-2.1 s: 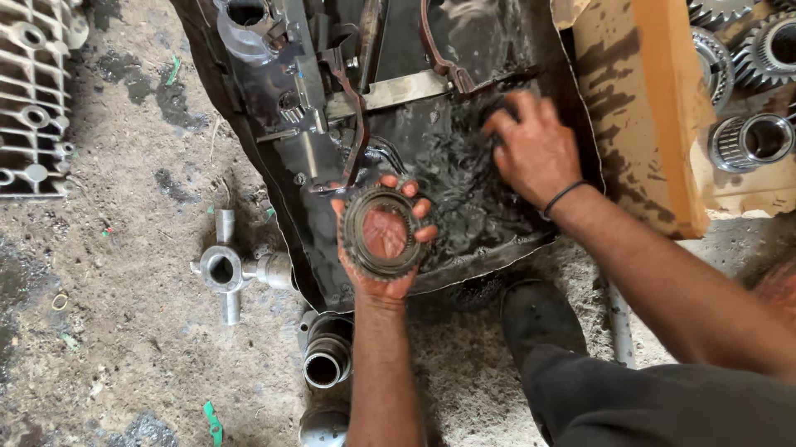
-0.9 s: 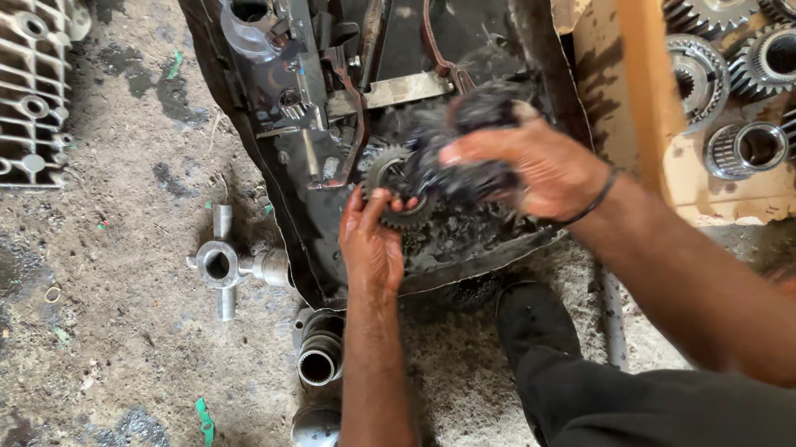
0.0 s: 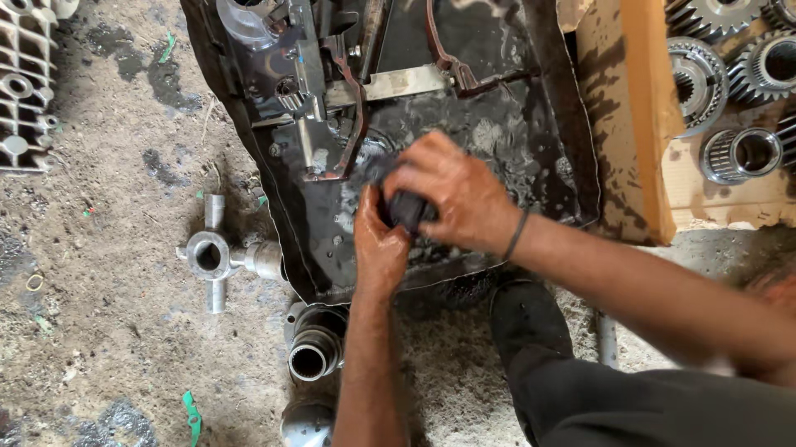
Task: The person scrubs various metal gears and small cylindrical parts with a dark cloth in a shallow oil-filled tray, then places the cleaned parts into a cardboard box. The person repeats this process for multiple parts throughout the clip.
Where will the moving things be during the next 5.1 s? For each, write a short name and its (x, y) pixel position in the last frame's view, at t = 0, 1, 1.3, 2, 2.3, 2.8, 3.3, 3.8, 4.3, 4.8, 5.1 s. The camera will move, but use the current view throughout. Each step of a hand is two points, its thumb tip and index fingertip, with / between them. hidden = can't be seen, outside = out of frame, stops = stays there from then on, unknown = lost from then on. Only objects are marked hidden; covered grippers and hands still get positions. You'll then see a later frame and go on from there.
toothed metal gear ring: (396, 199) (427, 188) (446, 181) (396, 203) (382, 202) (390, 217) (385, 219) (392, 213) (393, 233) (400, 218) (408, 200)
dark cloth: (408, 199) (449, 217) (475, 208) (465, 211) (494, 126) (478, 147) (497, 162) (494, 169) (399, 225) (417, 210) (437, 230)
left hand: (408, 215)/(398, 180) (402, 192)/(403, 189) (363, 201)/(370, 198) (322, 192)/(401, 155) (326, 186)/(376, 160) (356, 188)/(386, 178) (351, 186)/(384, 178) (354, 187)/(387, 176) (357, 195)/(390, 186) (362, 188)/(384, 175) (388, 185)/(393, 158)
right hand: (408, 209)/(398, 185) (426, 219)/(425, 206) (447, 202)/(444, 189) (457, 204)/(445, 187) (460, 156)/(481, 109) (496, 176)/(469, 141) (492, 205)/(486, 157) (486, 201)/(478, 172) (388, 219)/(360, 223) (417, 190)/(401, 166) (425, 197)/(422, 209)

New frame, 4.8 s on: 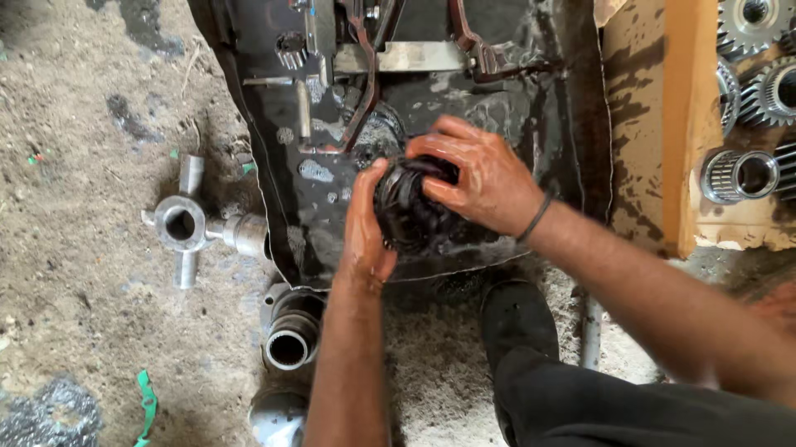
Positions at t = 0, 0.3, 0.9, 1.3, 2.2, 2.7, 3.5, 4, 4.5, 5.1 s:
toothed metal gear ring: (404, 205) (419, 187) (401, 199) (382, 195) (427, 151) (438, 178) (453, 215) (418, 201) (374, 183) (417, 183)
dark cloth: (429, 199) (441, 222) (471, 205) (537, 141) (408, 213) (533, 138) (523, 136) (520, 131) (511, 161) (442, 166)
left hand: (371, 167)/(396, 156) (408, 168)/(415, 138) (365, 167)/(413, 142) (332, 172)/(377, 144) (370, 170)/(400, 166) (458, 219)/(450, 206) (373, 204)/(354, 199) (357, 213)/(335, 202) (361, 196)/(348, 165) (419, 195)/(413, 162)
right hand: (431, 178)/(419, 149) (435, 185)/(427, 198) (479, 166)/(462, 185) (528, 127)/(550, 123) (417, 224)/(407, 191) (525, 120)/(538, 111) (520, 136)/(528, 97) (514, 142)/(521, 106) (504, 166)/(491, 140) (441, 174)/(456, 145)

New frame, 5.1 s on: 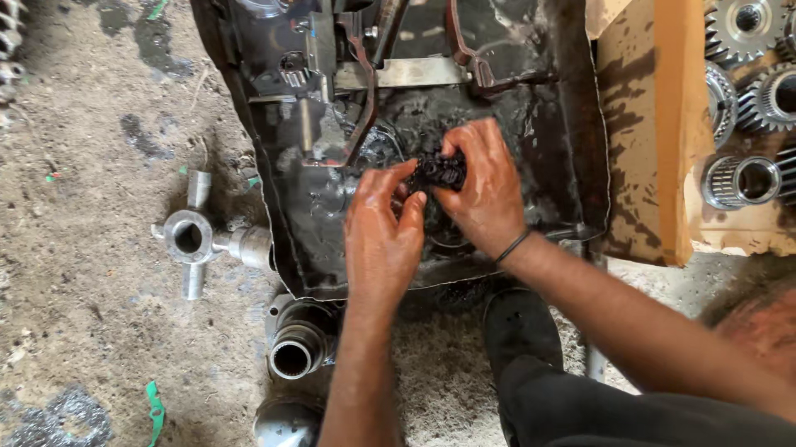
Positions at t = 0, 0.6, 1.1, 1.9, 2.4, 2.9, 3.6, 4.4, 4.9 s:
toothed metal gear ring: (417, 189) (425, 195) (407, 189) (407, 216) (393, 193) (450, 215) (445, 215) (448, 188) (397, 163)
dark cloth: (440, 171) (450, 195) (439, 210) (444, 236) (523, 161) (538, 114) stops
left hand: (418, 199)/(412, 168) (413, 197)/(410, 171) (401, 198)/(393, 166) (393, 199)/(382, 178) (380, 186)/(371, 164) (473, 249)/(481, 216) (436, 223)/(408, 219) (399, 218)/(390, 200) (320, 176)/(313, 160)
right hand: (440, 180)/(453, 151) (449, 193)/(440, 158) (439, 204)/(433, 163) (451, 251)/(424, 221) (523, 153)/(523, 121) (484, 170)/(490, 161) (467, 209)/(477, 182) (484, 192)/(478, 160) (489, 172)/(493, 142)

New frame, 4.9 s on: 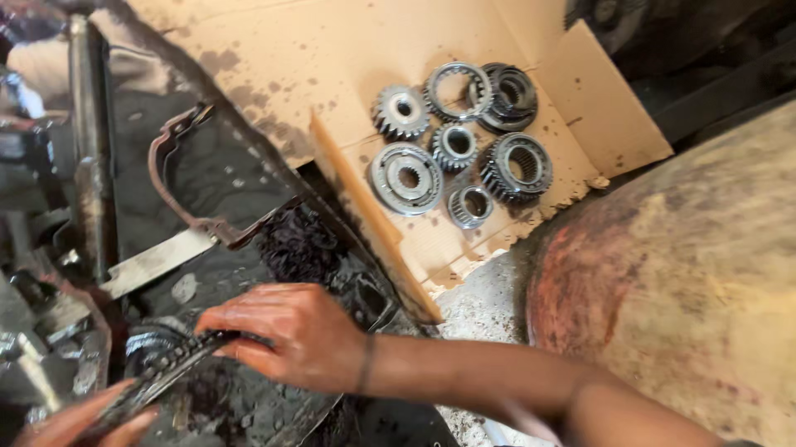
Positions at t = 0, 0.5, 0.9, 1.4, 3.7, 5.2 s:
toothed metal gear ring: (162, 376) (113, 398) (243, 255) (480, 109) (516, 137) (461, 107)
left hand: (109, 412)/(95, 397) (116, 409)/(118, 398) (107, 386)/(123, 374) (105, 394)/(137, 369) unknown
right hand: (219, 368)/(205, 344) (178, 376)/(150, 338) (304, 255)/(290, 237) (497, 114)/(501, 114) (531, 137)/(529, 140) (473, 95)/(476, 88)

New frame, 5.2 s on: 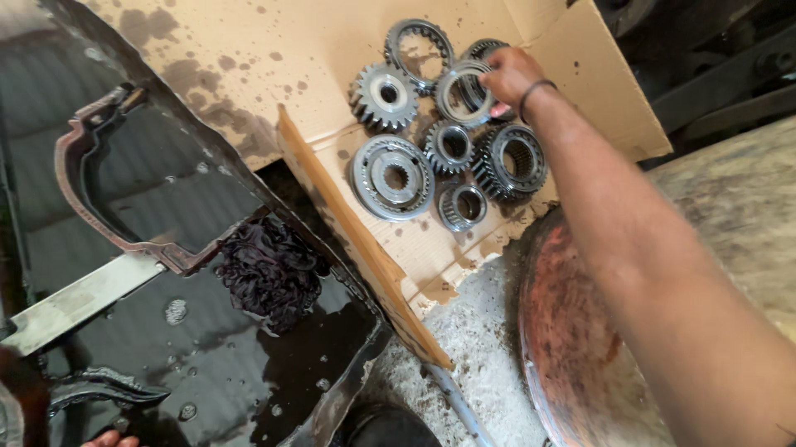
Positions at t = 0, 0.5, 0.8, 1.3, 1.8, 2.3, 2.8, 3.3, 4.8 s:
toothed metal gear ring: (470, 93) (468, 57) (459, 50) hidden hidden hidden (416, 160) stops
dark cloth: (269, 272) (269, 272) (269, 272) (269, 272) (278, 264) (284, 283) (278, 315) outside outside
right hand: (483, 77)/(485, 68) (487, 59)/(486, 60) (476, 49)/(487, 47) (279, 87)/(284, 65) (263, 387)/(233, 335) (269, 360)/(245, 310) (291, 374)/(248, 343) outside outside/(179, 446)

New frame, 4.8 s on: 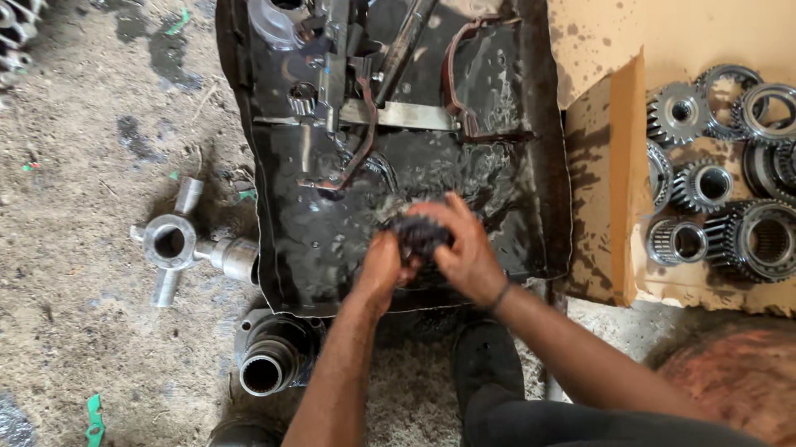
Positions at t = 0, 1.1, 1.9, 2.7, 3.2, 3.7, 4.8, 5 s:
dark cloth: (419, 236) (487, 197) (394, 242) (483, 176) stops
small cylindrical metal part with white tip: hidden (412, 227) hidden (364, 228) (363, 235) (362, 234) (339, 216) (352, 213)
left hand: (402, 224)/(422, 236) (401, 223)/(415, 215) (379, 215)/(394, 210) (368, 214)/(372, 217) (368, 216)/(370, 218) (366, 216)/(367, 219) (346, 225)/(331, 197) (357, 227)/(346, 201)
right hand: (443, 240)/(418, 208) (479, 211)/(477, 183) (400, 255)/(384, 228) (439, 189)/(416, 165) (442, 200)/(440, 188) (458, 221)/(446, 202) (418, 228)/(409, 184) (416, 220)/(407, 185)

